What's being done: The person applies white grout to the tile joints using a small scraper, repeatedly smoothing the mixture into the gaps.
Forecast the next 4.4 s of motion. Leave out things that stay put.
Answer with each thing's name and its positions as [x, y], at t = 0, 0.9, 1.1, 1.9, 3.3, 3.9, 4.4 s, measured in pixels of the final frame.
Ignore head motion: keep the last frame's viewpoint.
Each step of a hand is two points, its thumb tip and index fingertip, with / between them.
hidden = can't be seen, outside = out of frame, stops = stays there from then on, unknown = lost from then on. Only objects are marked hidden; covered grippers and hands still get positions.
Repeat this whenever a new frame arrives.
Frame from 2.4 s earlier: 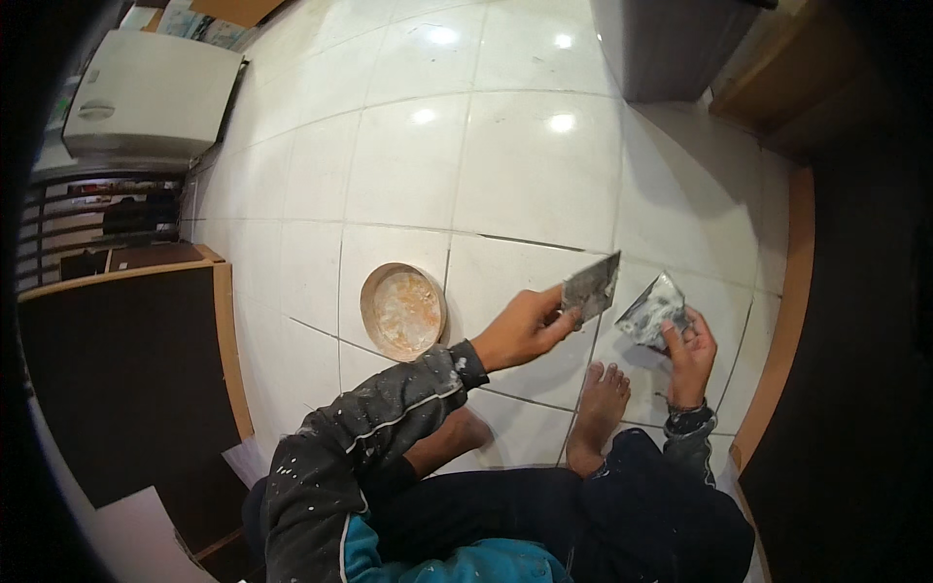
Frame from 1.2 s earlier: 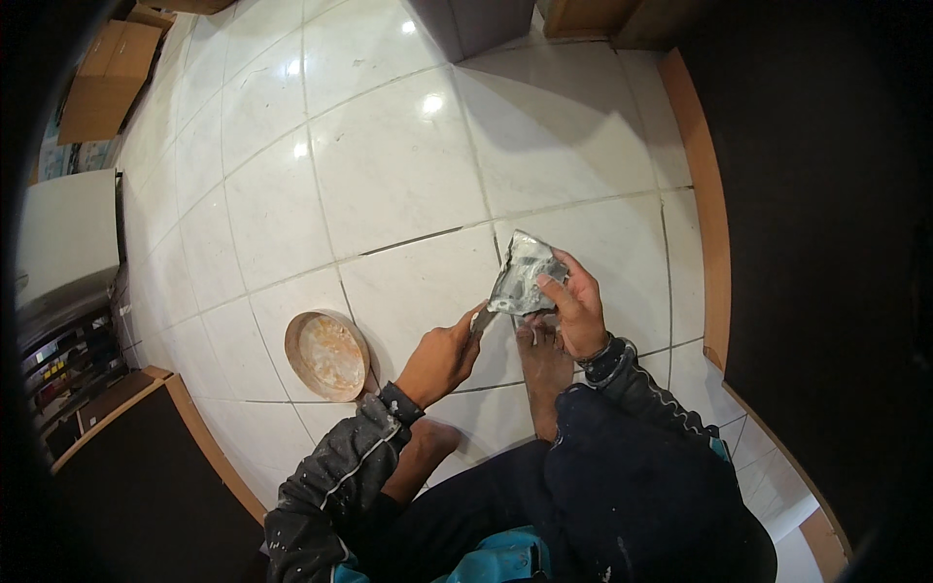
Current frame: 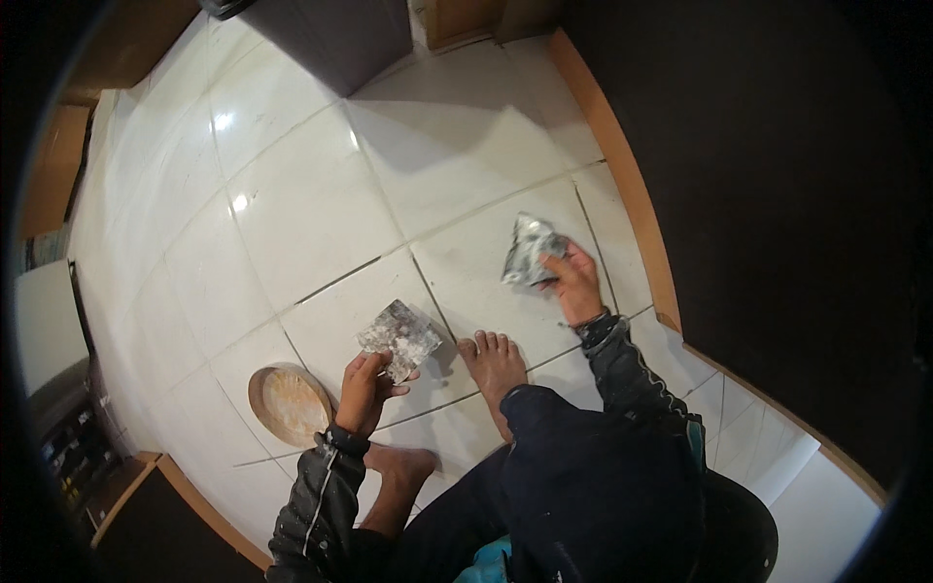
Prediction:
grout-covered gray scraper: [534, 251] [587, 178] [580, 178] [500, 219] [560, 223] [557, 186] [577, 195]
right hand: [543, 256]/[540, 239] [598, 187]/[593, 166] [594, 189]/[584, 167] [510, 241]/[495, 218] [579, 239]/[559, 227] [578, 203]/[556, 184] [596, 214]/[573, 190]

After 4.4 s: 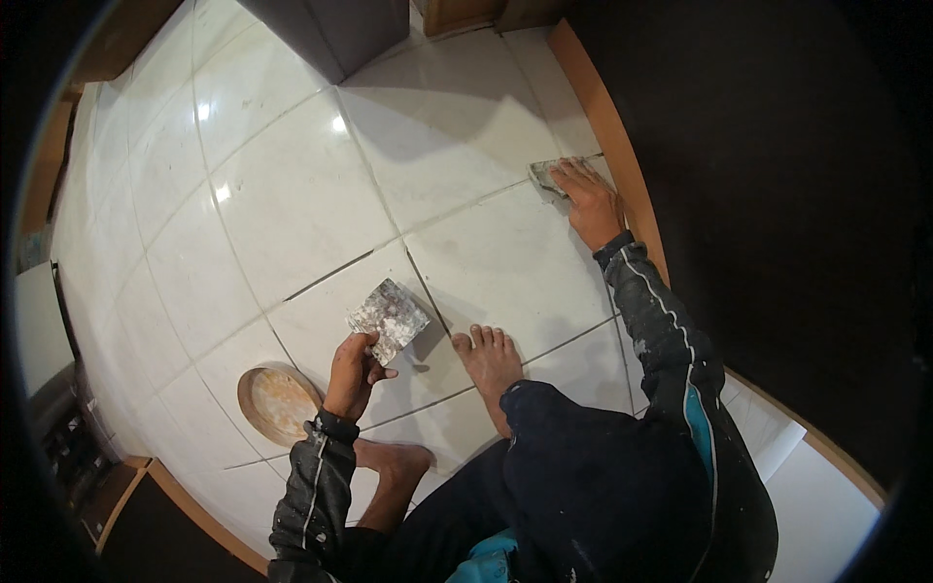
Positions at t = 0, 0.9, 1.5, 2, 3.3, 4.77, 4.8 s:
grout-covered gray scraper: [557, 176] [583, 155] [519, 212] [540, 198] [507, 209] [458, 220] [459, 227]
right hand: [576, 194]/[553, 171] [603, 184]/[589, 159] [546, 229]/[532, 209] [554, 219]/[534, 195] [525, 233]/[507, 208] [470, 246]/[453, 222] [470, 251]/[453, 227]

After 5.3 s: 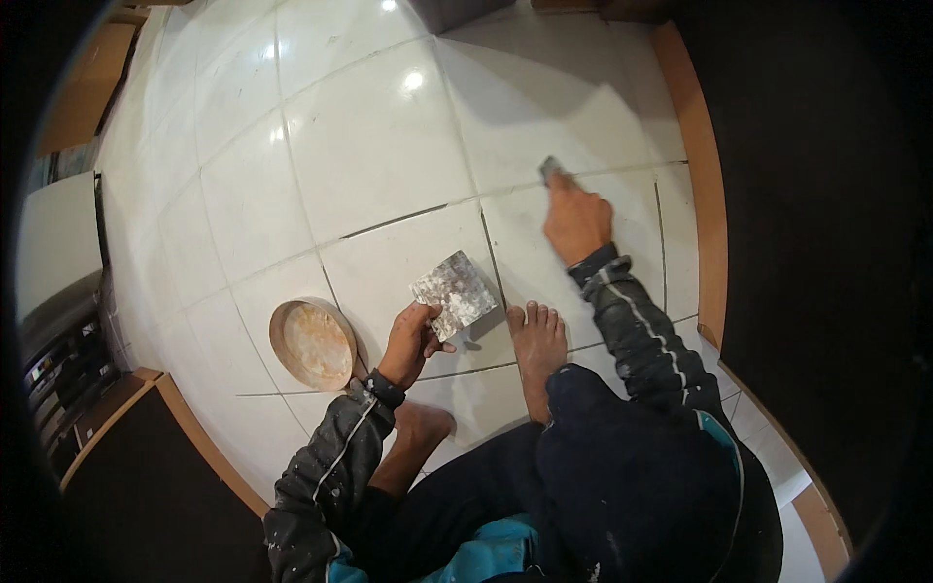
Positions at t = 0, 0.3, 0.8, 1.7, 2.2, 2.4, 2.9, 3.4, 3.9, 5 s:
grout-covered gray scraper: [551, 172] [467, 229] [517, 203] [489, 225] [527, 207] [533, 203] [505, 190] [509, 214] [524, 241] [551, 225]
right hand: [559, 205]/[557, 183] [499, 250]/[485, 225] [536, 227]/[512, 200] [517, 233]/[507, 227] [539, 214]/[533, 196] [540, 212]/[535, 198] [534, 213]/[513, 188] [514, 242]/[501, 216] [535, 263]/[524, 252] [565, 229]/[552, 209]

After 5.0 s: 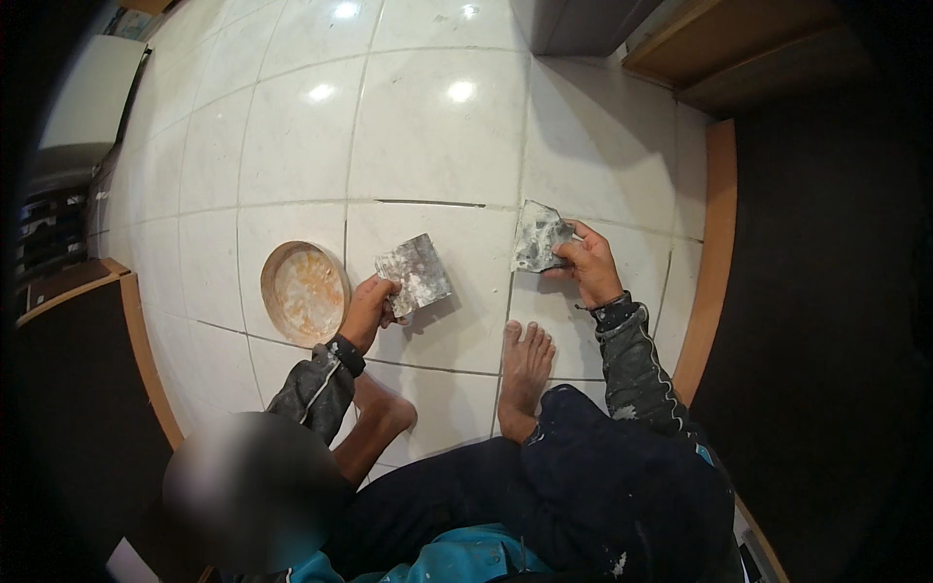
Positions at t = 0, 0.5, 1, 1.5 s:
square metal scraper blade: [413, 275] [426, 273] [323, 262] [288, 292]
grout-covered gray scraper: [542, 238] [497, 240] [516, 248] [530, 239]
left hand: [392, 282]/[396, 289] [405, 282]/[412, 289] [315, 271]/[317, 271] [279, 297]/[265, 283]
right hand: [556, 245]/[549, 222] [509, 255]/[508, 229] [530, 255]/[531, 237] [542, 244]/[545, 225]

